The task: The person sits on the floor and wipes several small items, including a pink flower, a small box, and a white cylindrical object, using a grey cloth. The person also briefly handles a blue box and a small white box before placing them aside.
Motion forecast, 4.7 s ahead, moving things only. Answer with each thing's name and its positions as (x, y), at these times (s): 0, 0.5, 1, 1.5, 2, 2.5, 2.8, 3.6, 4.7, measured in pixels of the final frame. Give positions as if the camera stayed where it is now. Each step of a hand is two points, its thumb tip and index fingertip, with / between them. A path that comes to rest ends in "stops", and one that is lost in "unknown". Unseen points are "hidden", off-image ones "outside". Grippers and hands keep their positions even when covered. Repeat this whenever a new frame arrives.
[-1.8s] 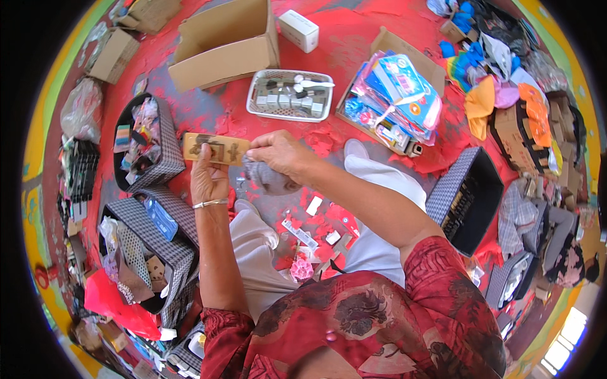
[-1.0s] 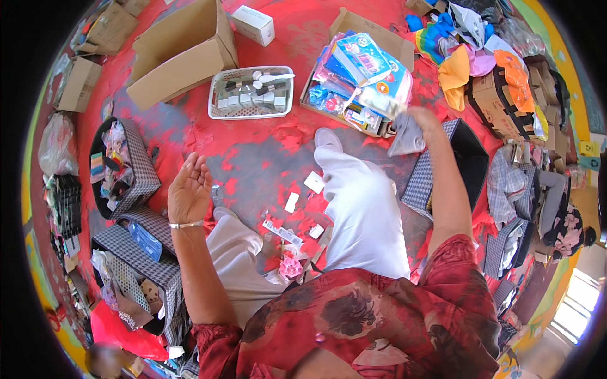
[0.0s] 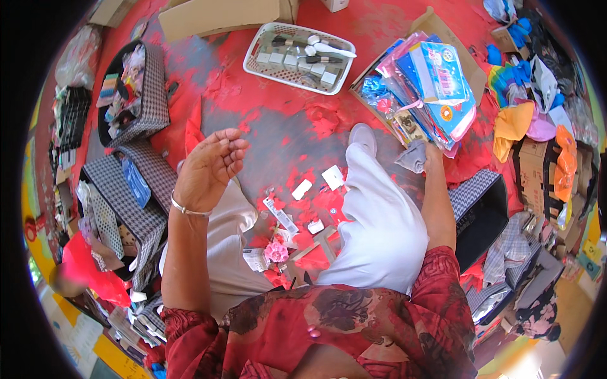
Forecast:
grey cloth: (412, 157) (412, 134) (411, 89) (327, 195) (325, 219) (323, 240) (315, 223) (257, 181) (269, 152)
small white box-shaped charger: (316, 226) (316, 226) (316, 226) (316, 226) (317, 226) hidden hidden (219, 161) (210, 155)
small white rectangular card: (302, 189) (302, 189) (302, 189) (301, 190) (293, 213) stops
left hand: (222, 141)/(234, 133) (179, 134)/(195, 119) (164, 139)/(172, 130) (140, 169)/(153, 153) (140, 184)/(156, 165) (155, 197)/(172, 176) (152, 180)/(169, 160) (196, 181)/(192, 131) (185, 150)/(228, 131)
right hand: (420, 140)/(420, 140) (433, 163)/(426, 164) (407, 64)/(399, 70) (313, 183)/(315, 179) (322, 227)/(322, 220) (314, 230)/(322, 223) (300, 211)/(303, 213) (240, 182)/(232, 133) (239, 122)/(249, 106)

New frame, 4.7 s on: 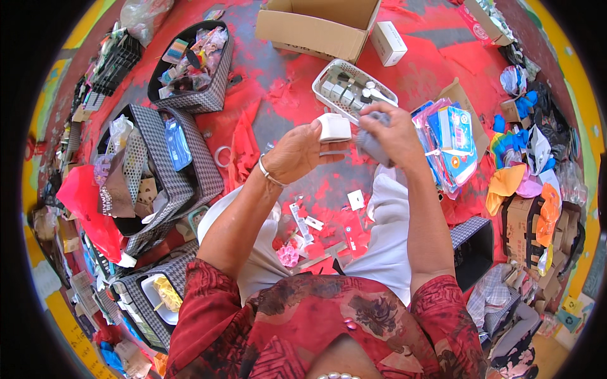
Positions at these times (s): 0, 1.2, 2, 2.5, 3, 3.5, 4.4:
grey cloth: (374, 140) (354, 137) (363, 155) (370, 133) (387, 111) (366, 135) (363, 157)
small white box-shaped charger: (334, 128) (334, 147) (332, 123) (315, 126) (329, 134) (332, 125) (349, 118)
left hand: (316, 117)/(341, 121) (342, 154)/(336, 126) (321, 137)/(330, 105) (312, 117)/(328, 112) (316, 120)/(339, 119) (327, 145)/(329, 99) (330, 120)/(340, 113)
right hand: (366, 115)/(368, 110) (347, 142)/(348, 133) (355, 125)/(348, 117) (364, 109)/(368, 104) (385, 95)/(396, 87) (357, 129)/(359, 121) (350, 122)/(350, 126)

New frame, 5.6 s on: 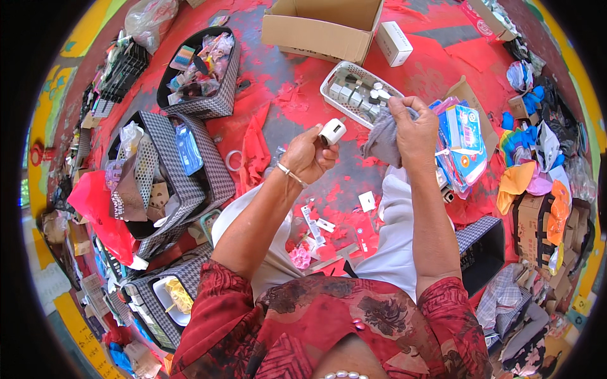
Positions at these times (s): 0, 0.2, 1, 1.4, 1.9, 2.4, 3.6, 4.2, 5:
grey cloth: (384, 137) (337, 148) (361, 150) (362, 151) (361, 142) (381, 150) (340, 139) (490, 171) (399, 162)
small white box-shaped charger: (332, 132) (330, 134) (346, 112) (330, 120) (362, 145) (342, 124) (363, 111) (521, 143) (414, 134)
left hand: (321, 124)/(336, 133) (324, 123)/(336, 133) (335, 117)/(332, 92) (347, 140)/(340, 99) (347, 165)/(348, 126) (321, 123)/(331, 117) (298, 96)/(302, 117) (319, 118)/(325, 115) (324, 138)/(330, 138)
right hand: (392, 99)/(395, 106) (339, 125)/(350, 124) (353, 131)/(362, 122) (355, 141)/(357, 128) (362, 121)/(367, 120) (373, 116)/(374, 123) (345, 116)/(347, 120) (511, 147)/(505, 142) (406, 143)/(409, 149)

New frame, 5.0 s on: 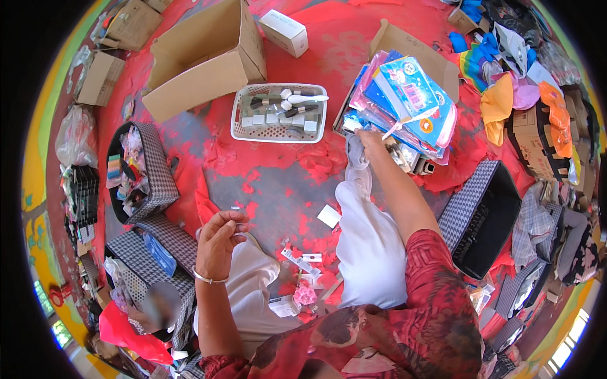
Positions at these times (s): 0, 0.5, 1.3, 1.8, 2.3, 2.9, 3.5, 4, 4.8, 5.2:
grey cloth: (357, 156) (393, 174) (217, 218) (205, 240) (157, 344) (200, 359) (246, 348) (248, 355) (224, 319) (241, 335)
left hand: (231, 221)/(238, 216) (293, 248)/(293, 231) (205, 198)/(226, 193) (182, 233)/(196, 221) (138, 341)/(138, 337) (173, 355)/(188, 351) (222, 338)/(235, 340) (219, 345)/(237, 348) (206, 306)/(213, 308) (222, 323)/(229, 323)
right hand: (353, 133)/(361, 135) (394, 150)/(392, 147) (198, 246)/(196, 211) (447, 218)/(441, 215) (419, 289)/(418, 290) (412, 283)/(411, 281) (397, 268)/(396, 264) (402, 274)/(400, 268) (398, 324)/(395, 319) (403, 321)/(396, 313)

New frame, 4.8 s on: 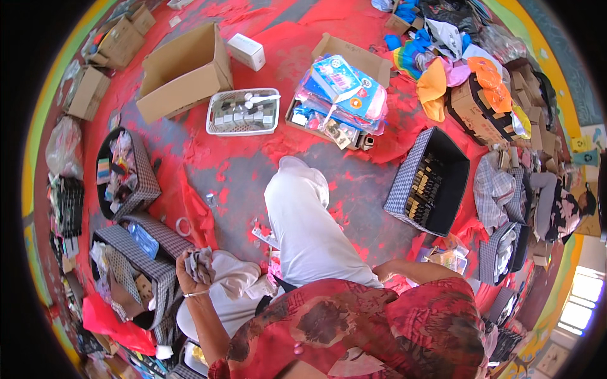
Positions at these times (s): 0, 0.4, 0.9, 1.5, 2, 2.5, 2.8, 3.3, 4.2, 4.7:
grey cloth: (199, 265) (214, 285) (203, 295) (174, 317) (182, 315) (185, 309) (185, 289) (194, 263) (201, 270) (199, 273)
white plastic basket of small items: (243, 112) (243, 112) (243, 112) (243, 112) (243, 112) (243, 112) (243, 112) (243, 112) (251, 137) (317, 166)
left hand: (184, 253)/(190, 253) (198, 272)/(204, 272) (180, 282)/(192, 284) (155, 311)/(159, 305) (161, 309)/(166, 300) (168, 302)/(175, 292) (166, 281)/(172, 275) (179, 253)/(186, 250) (188, 258)/(194, 256) (185, 261)/(192, 260)
right hand: (372, 289)/(369, 286) (376, 285)/(369, 281) (378, 278)/(371, 274) (366, 271)/(362, 266) (392, 295)/(382, 285) (403, 310)/(389, 303) (394, 276)/(389, 271) (289, 133)/(292, 138) (282, 158)/(284, 153) (346, 203)/(347, 197)

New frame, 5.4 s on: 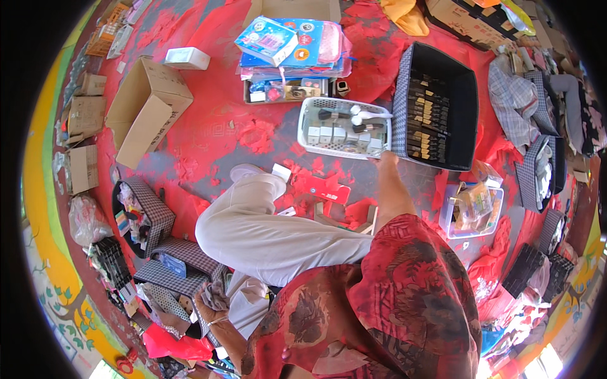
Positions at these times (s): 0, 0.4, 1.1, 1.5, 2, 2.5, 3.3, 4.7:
grey cloth: (213, 294) (214, 295) (229, 303) (225, 343) (220, 345) (222, 355) (222, 344) hidden
white plastic basket of small items: (344, 128) (363, 129) (357, 128) (357, 128) (357, 128) (357, 128) (357, 128) hidden
left hand: (199, 289)/(204, 284) (199, 289)/(203, 283) (211, 301)/(212, 294) (208, 348)/(206, 339) (202, 346)/(201, 335) (202, 356)/(202, 345) (208, 346)/(205, 338) (243, 258)/(243, 255)
right hand: (380, 152)/(382, 150) (403, 154)/(402, 156) (349, 157)/(349, 158) (328, 160)/(328, 161) (361, 195)/(364, 200) (363, 174)/(362, 175) (337, 157)/(336, 159) (180, 209)/(183, 204)

